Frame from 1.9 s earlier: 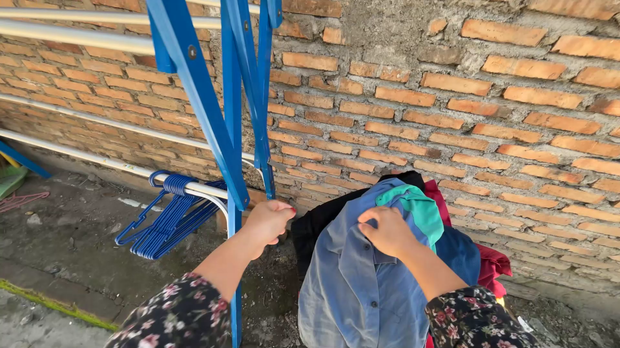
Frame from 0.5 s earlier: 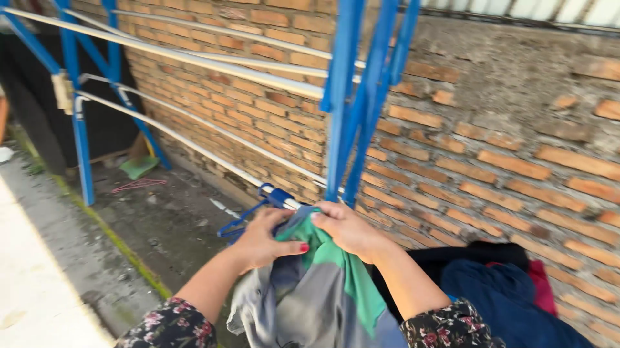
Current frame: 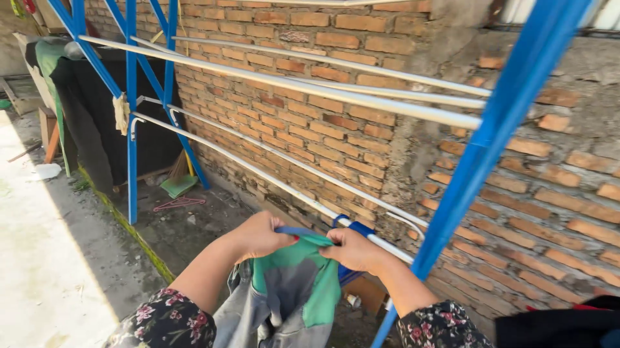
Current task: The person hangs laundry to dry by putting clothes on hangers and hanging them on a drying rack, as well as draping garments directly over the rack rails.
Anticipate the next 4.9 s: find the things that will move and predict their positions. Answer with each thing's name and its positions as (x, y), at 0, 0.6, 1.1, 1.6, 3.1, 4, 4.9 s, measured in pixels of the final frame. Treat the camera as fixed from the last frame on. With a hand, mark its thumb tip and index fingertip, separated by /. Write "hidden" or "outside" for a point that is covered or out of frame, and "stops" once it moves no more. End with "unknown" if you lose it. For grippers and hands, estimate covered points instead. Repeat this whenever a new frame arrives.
grey and green shirt: (283, 295) (238, 269) (250, 258) (268, 255) (257, 260) (255, 272) (221, 258)
blue plastic hanger: hidden hidden (304, 262) (312, 251) (331, 256) (303, 246) (250, 222)
left hand: (293, 242)/(290, 244) (248, 229)/(255, 200) (248, 211)/(253, 222) (264, 213)/(270, 218) (250, 222)/(250, 228) (237, 226)/(239, 222) (211, 224)/(228, 205)
right hand: (318, 254)/(325, 255) (257, 213)/(253, 212) (305, 241)/(308, 240) (327, 225)/(324, 238) (351, 241)/(343, 255) (313, 216)/(309, 225) (255, 204)/(260, 194)

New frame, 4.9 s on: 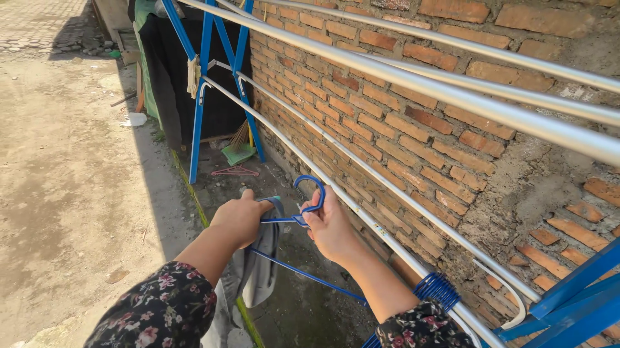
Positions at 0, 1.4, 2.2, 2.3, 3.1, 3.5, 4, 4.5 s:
grey and green shirt: (254, 271) (265, 264) (267, 266) (267, 266) (259, 259) (246, 259) (298, 273) (306, 265)
blue plastic hanger: (295, 237) (281, 217) (265, 193) (263, 195) (264, 188) (263, 185) (300, 204) (314, 204)
left hand: (249, 226)/(274, 204) (239, 209)/(265, 203) (252, 195)/(261, 183) (247, 196)/(256, 182) (246, 188)/(256, 176) (248, 178)/(257, 167) (290, 208)/(300, 194) (265, 210)/(286, 202)
right hand: (305, 214)/(314, 202) (335, 229)/(348, 213) (347, 242)/(354, 229) (348, 239)/(353, 230) (337, 207)/(339, 200) (322, 214)/(325, 211) (312, 183)/(307, 188) (334, 169)/(329, 182)

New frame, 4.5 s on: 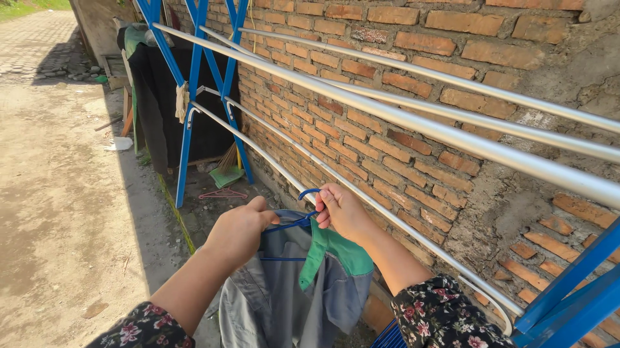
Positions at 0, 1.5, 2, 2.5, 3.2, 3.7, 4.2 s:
grey and green shirt: (295, 285) (298, 288) (304, 282) (341, 295) (349, 304) stops
blue plastic hanger: (302, 224) (302, 225) (320, 225) (354, 244) (373, 270) (369, 270) (364, 268)
left hand: (255, 231)/(275, 223) (282, 230)/(281, 227) (302, 229)/(307, 209) (325, 252)/(325, 240) (320, 264)/(319, 257) stops
right hand: (321, 190)/(317, 203) (324, 208)/(319, 202) (331, 252)/(339, 258) (352, 265)/(353, 276) (364, 298)/(363, 298) (364, 300)/(362, 304) (360, 281)/(366, 280)

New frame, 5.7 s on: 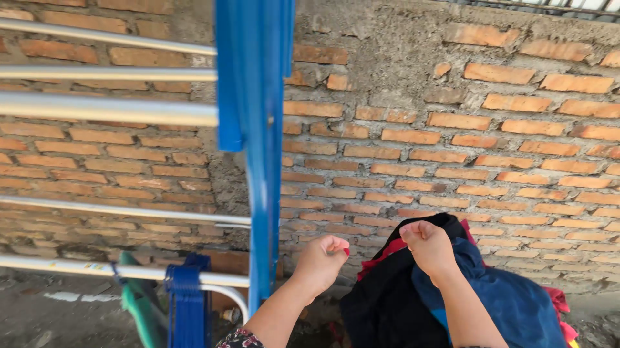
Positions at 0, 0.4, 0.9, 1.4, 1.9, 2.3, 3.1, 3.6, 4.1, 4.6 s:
navy and turquoise polo shirt: (494, 300) (469, 296) (479, 292) outside outside outside outside outside outside outside
left hand: (344, 254)/(345, 248) (409, 238)/(408, 236) (432, 261)/(432, 238) (347, 283)/(348, 258) (142, 312)/(157, 290) (56, 289)/(37, 310) outside outside outside (34, 324)/(32, 331)
right hand: (401, 233)/(401, 235) (440, 280)/(443, 261) (453, 254)/(445, 233) (370, 253)/(345, 236) (196, 250)/(188, 257) (109, 255)/(106, 261) outside/(10, 325) outside (30, 320)/(15, 316) (144, 305)/(134, 291)

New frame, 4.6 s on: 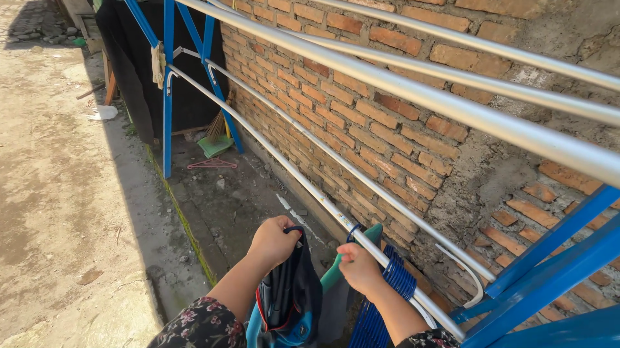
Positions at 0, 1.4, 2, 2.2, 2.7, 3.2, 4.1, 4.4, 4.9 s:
navy and turquoise polo shirt: (286, 295) (282, 299) (256, 303) (250, 303) (247, 296) (241, 299) (256, 291) (253, 292) (249, 288)
blue plastic hanger: hidden (359, 284) (296, 278) (281, 286) (299, 260) (287, 233) (263, 227) (253, 219) (251, 203)
left hand: (298, 233)/(294, 235) (273, 236)/(272, 238) (258, 240)/(254, 240) (257, 227)/(250, 234) (279, 228)/(272, 230) (256, 229)/(264, 222) (227, 218)/(234, 222) (219, 214)/(221, 220) (220, 205)/(215, 197)
right hand: (343, 266)/(340, 249) (368, 232)/(364, 232) (299, 217)/(294, 209) (275, 228)/(272, 219) (303, 208)/(297, 202) (324, 190)/(314, 189) (295, 233)/(296, 230) (316, 245)/(321, 237) (322, 236)/(325, 222)

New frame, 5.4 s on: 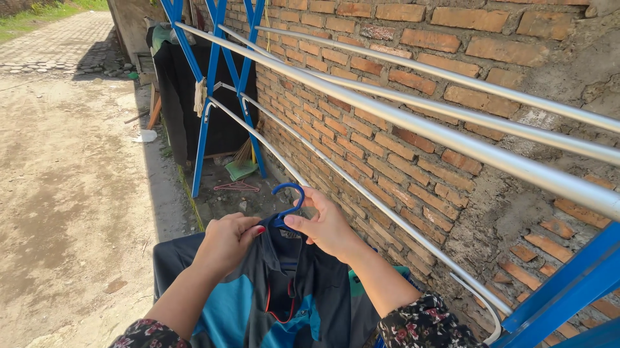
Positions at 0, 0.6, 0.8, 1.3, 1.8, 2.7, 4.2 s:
navy and turquoise polo shirt: (271, 295) (279, 290) (280, 294) (274, 293) (263, 275) (310, 259) (330, 278)
blue plastic hanger: (286, 224) (291, 222) (293, 225) (285, 222) (293, 211) (324, 226) (342, 227)
left hand: (261, 228)/(260, 220) (232, 233)/(234, 223) (209, 260)/(211, 250) (200, 245)/(207, 233) (281, 238)/(268, 243) (293, 271)/(294, 271) (330, 263)/(328, 258)
right hand: (290, 217)/(297, 204) (307, 190)/(307, 206) (304, 191)/(304, 207) (301, 181)/(299, 198) (304, 186)/(300, 196) (330, 214)/(326, 222) (364, 246)/(358, 245)

